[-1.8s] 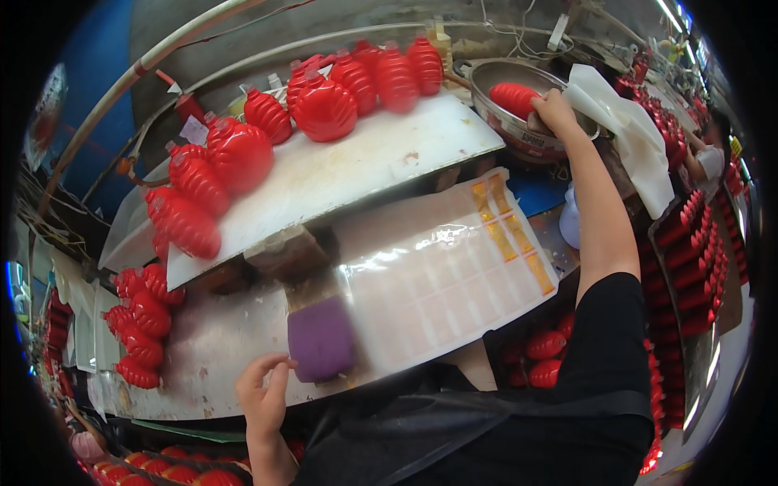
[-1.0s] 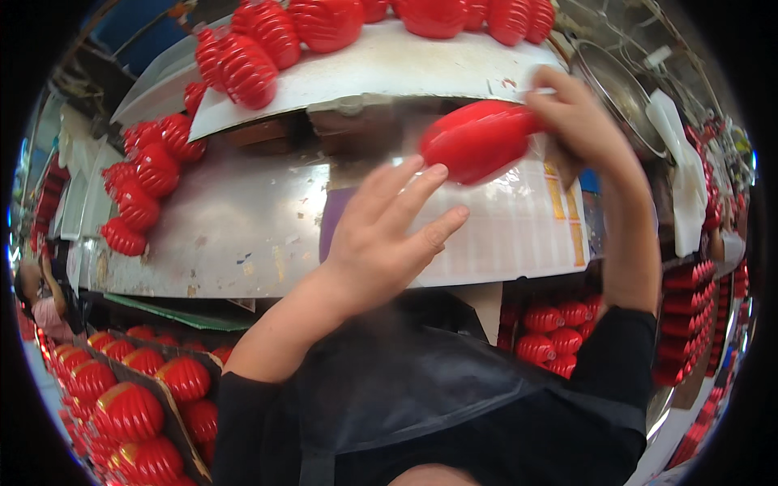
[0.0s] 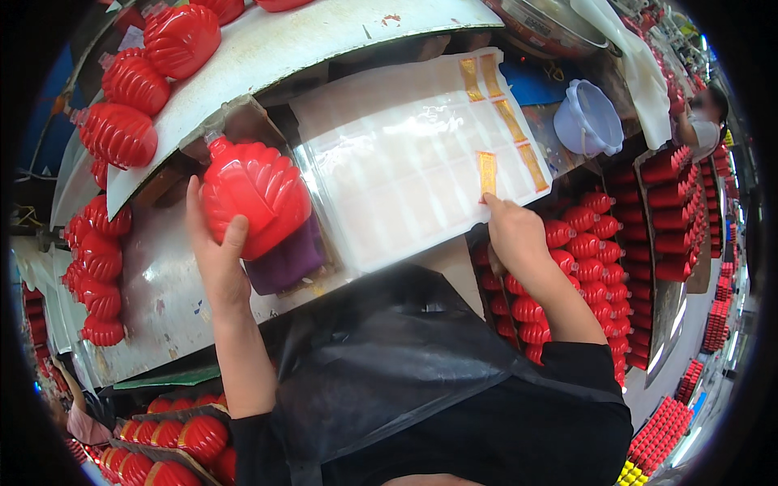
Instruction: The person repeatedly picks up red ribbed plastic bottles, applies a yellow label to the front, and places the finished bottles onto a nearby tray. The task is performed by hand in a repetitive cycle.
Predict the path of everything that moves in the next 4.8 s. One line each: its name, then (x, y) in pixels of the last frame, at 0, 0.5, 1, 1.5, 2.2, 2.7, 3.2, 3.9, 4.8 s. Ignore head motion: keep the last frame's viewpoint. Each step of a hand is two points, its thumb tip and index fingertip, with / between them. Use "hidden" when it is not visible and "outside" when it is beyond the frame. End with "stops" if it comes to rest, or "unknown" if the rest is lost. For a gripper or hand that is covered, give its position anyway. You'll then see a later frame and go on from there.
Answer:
yellow label: (487, 174) (485, 192) (249, 156) (231, 185) (238, 194) stops
flat brown scraper: (495, 259) (509, 249) (348, 201) (332, 204) (315, 208) (339, 229) (342, 234) (340, 236) (346, 229)
left hand: (242, 213)/(197, 179) (263, 223)/(209, 183) (253, 213)/(210, 178) (243, 165)/(219, 150) (261, 197)/(230, 149) (263, 216)/(215, 164) (240, 210)/(215, 168) (239, 206)/(218, 168) (254, 209)/(218, 168)
right hand: (499, 208)/(488, 192) (493, 220)/(488, 213) (293, 138)/(283, 143) (297, 225)/(259, 206) (265, 167)/(248, 142) (275, 203)/(262, 136) (281, 194)/(260, 128) (277, 202)/(264, 135) (284, 178)/(267, 136)

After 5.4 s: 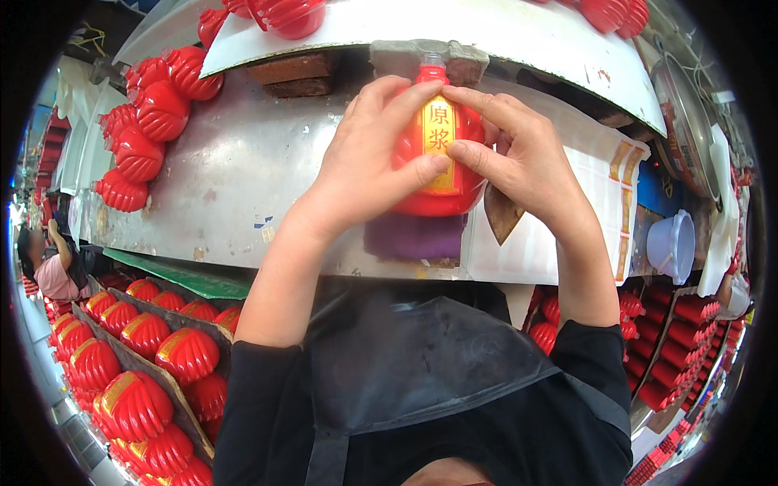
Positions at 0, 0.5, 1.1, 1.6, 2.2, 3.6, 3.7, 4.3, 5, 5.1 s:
red ribbed plastic bottle: (438, 148) (440, 149) (436, 140) (435, 145) (433, 151) (433, 163) (433, 162) (436, 172) (433, 142) (431, 141)
yellow label: (439, 142) (439, 143) (438, 139) (434, 141) (437, 144) (435, 170) (437, 171) (444, 183) (433, 136) (435, 136)
flat brown scraper: (502, 210) (521, 119) (413, 226) (443, 205) (455, 70) (504, 111) (495, 117) (468, 91) (391, 239) (461, 188)
left hand: (441, 164)/(428, 83) (438, 165)/(428, 87) (416, 134)/(403, 82) (409, 128)/(396, 81) (449, 133)/(412, 57) (401, 87)/(419, 74) (400, 88)/(416, 72) (456, 124)/(428, 69) (371, 114)/(373, 93) (391, 144)/(371, 105)
right hand: (462, 146)/(450, 93) (515, 52)/(492, 56) (438, 247)/(422, 246) (460, 211)/(455, 199) (459, 61)/(452, 38) (487, 126)/(491, 91) (484, 127)/(489, 93) (480, 96)/(477, 65) (435, 233)/(431, 232) (473, 202)/(470, 195)

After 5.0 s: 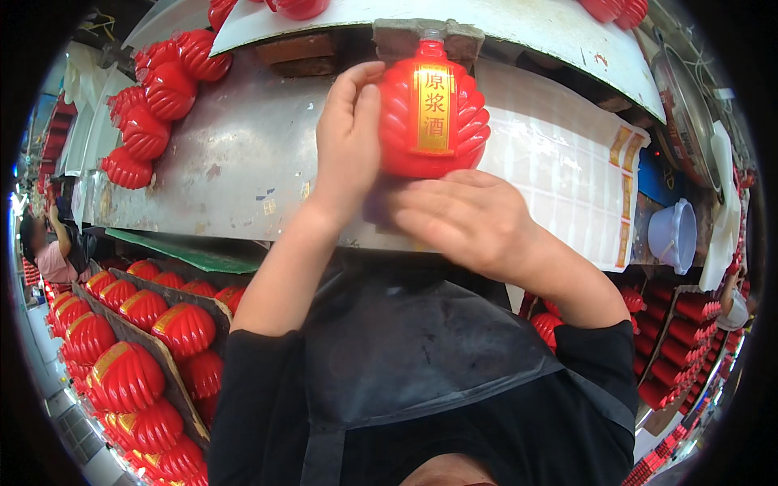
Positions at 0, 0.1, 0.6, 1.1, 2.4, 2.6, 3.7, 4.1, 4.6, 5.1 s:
red ribbed plastic bottle: (433, 114) (430, 111) (431, 112) (438, 123) (372, 189) (300, 304) (206, 478) outside hidden hidden
yellow label: (433, 109) (435, 107) (436, 105) (438, 113) (379, 221) (304, 368) hidden hidden hidden hidden
flat brown scraper: (389, 200) (459, 153) (473, 145) (454, 37) (437, 118) (383, 127) (299, 94) (337, 92) (544, 102) outside
left hand: (373, 86)/(375, 69) (391, 113)/(374, 78) (410, 135)/(378, 85) (431, 118)/(382, 52) (318, 172)/(314, 142) (248, 349)/(226, 319) outside outside (153, 386)/(131, 368) (242, 203)/(241, 191)
right hand: (433, 196)/(429, 193) (471, 168)/(468, 158) (478, 141)/(482, 111) (447, 38)/(442, 19) (429, 110)/(424, 75) (369, 113)/(359, 78) (294, 89)/(277, 76) (331, 81)/(311, 68) (526, 41)/(517, 61) outside

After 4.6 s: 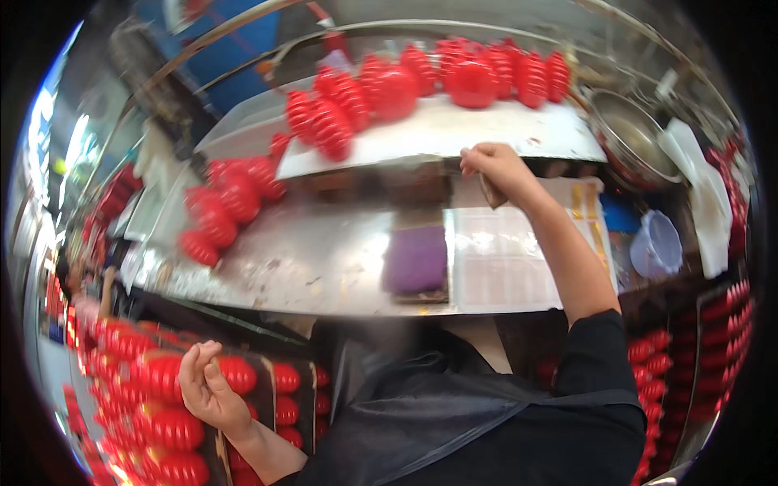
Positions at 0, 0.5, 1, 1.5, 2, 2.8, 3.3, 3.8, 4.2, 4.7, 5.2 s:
red ribbed plastic bottle: (470, 80) (468, 82) (492, 89) (638, 122) (628, 139) (507, 163) (408, 224) (405, 221) (415, 220) stops
yellow label: (577, 200) (577, 200) (577, 200) (577, 200) (577, 200) (577, 200) (577, 199) (554, 260) (555, 287) (420, 173) (414, 210)
flat brown scraper: (491, 191) (497, 93) (534, 86) (656, 155) (643, 171) (577, 188) (574, 255) (571, 300) (566, 342) (457, 231) (452, 238)
left hand: (204, 366)/(192, 348) (302, 268)/(302, 259) (323, 249)/(325, 244) (413, 229)/(417, 222) (385, 248)/(388, 243) (456, 238)/(467, 201) (400, 207)/(388, 184) (390, 205)/(379, 191) (407, 219)/(387, 196) (405, 210)/(388, 188) (412, 191)/(397, 174)
right hand: (467, 153)/(469, 169) (476, 62)/(487, 41) (514, 62)/(518, 70) (664, 125)/(661, 136) (641, 145)/(648, 151) (542, 128)/(550, 132) (570, 222)/(573, 211) (548, 306)/(556, 280) (557, 308)/(556, 307) (448, 201)/(434, 192) (427, 267)/(417, 246)

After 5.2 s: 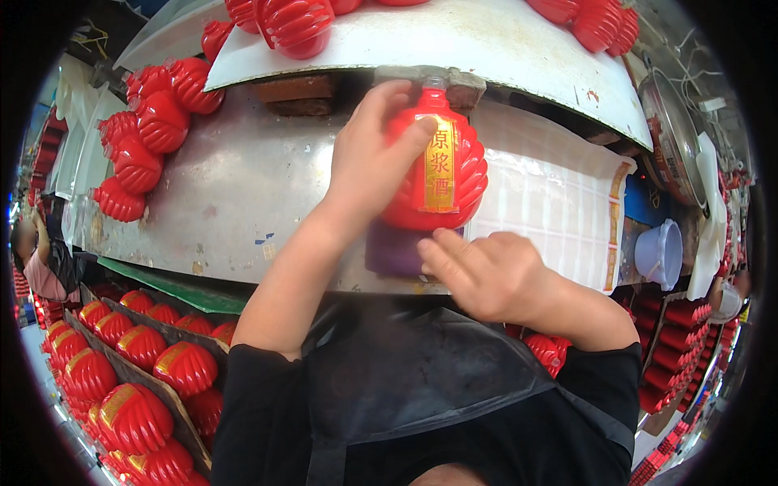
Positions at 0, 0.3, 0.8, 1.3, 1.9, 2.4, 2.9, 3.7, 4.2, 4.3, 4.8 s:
flat brown scraper: (492, 223) (484, 223) (507, 252) (493, 254) (484, 255) (490, 227) (499, 219) (412, 241) (475, 228) stops
left hand: (433, 126)/(403, 88) (439, 177)/(431, 111) (421, 174)/(405, 104) (426, 179)/(406, 108) (430, 181)/(405, 107) (436, 170)/(428, 108) (437, 169)/(425, 107) (396, 141)/(399, 98) (435, 113)/(415, 97) (434, 115)/(413, 98) (443, 195)/(394, 116)
right hand: (445, 254)/(437, 225) (460, 153)/(456, 121) (463, 182)/(468, 130) (455, 191)/(469, 124) (450, 190)/(469, 118) (455, 166)/(449, 115) (474, 135)/(464, 105) (443, 254)/(426, 245) (442, 176)/(449, 116) (442, 175)/(447, 114) (452, 169)/(451, 112)

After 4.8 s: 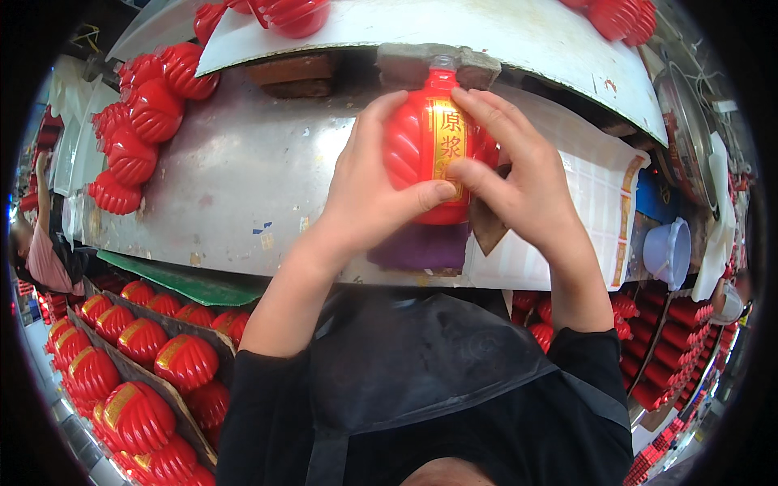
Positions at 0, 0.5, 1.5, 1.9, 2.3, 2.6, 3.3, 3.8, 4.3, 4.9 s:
red ribbed plastic bottle: (441, 156) (442, 156) (438, 154) (439, 154) (440, 153) (439, 154) (437, 146) (438, 153) (443, 181) (445, 187)
yellow label: (450, 148) (452, 150) (449, 146) (449, 147) (450, 147) (447, 165) (444, 143) (443, 150) (446, 195) (444, 201)
flat brown scraper: (487, 225) (492, 226) (499, 222) (498, 222) (516, 194) (471, 131) (423, 216) (495, 78) (510, 226) (523, 154)
left hand: (452, 185)/(398, 98) (445, 188)/(403, 98) (445, 175)/(402, 97) (447, 178)/(402, 97) (447, 177)/(402, 97) (445, 178)/(402, 96) (409, 143)/(390, 90) (452, 130)/(422, 69) (442, 132)/(431, 83) (437, 146)/(427, 77)
right hand: (463, 157)/(461, 95) (457, 159)/(451, 101) (458, 150)/(452, 90) (458, 151)/(453, 90) (491, 107)/(481, 78) (479, 119)/(471, 85) (450, 242)/(439, 237) (504, 72)/(498, 55) (473, 142)/(462, 116) (523, 135)/(513, 117)

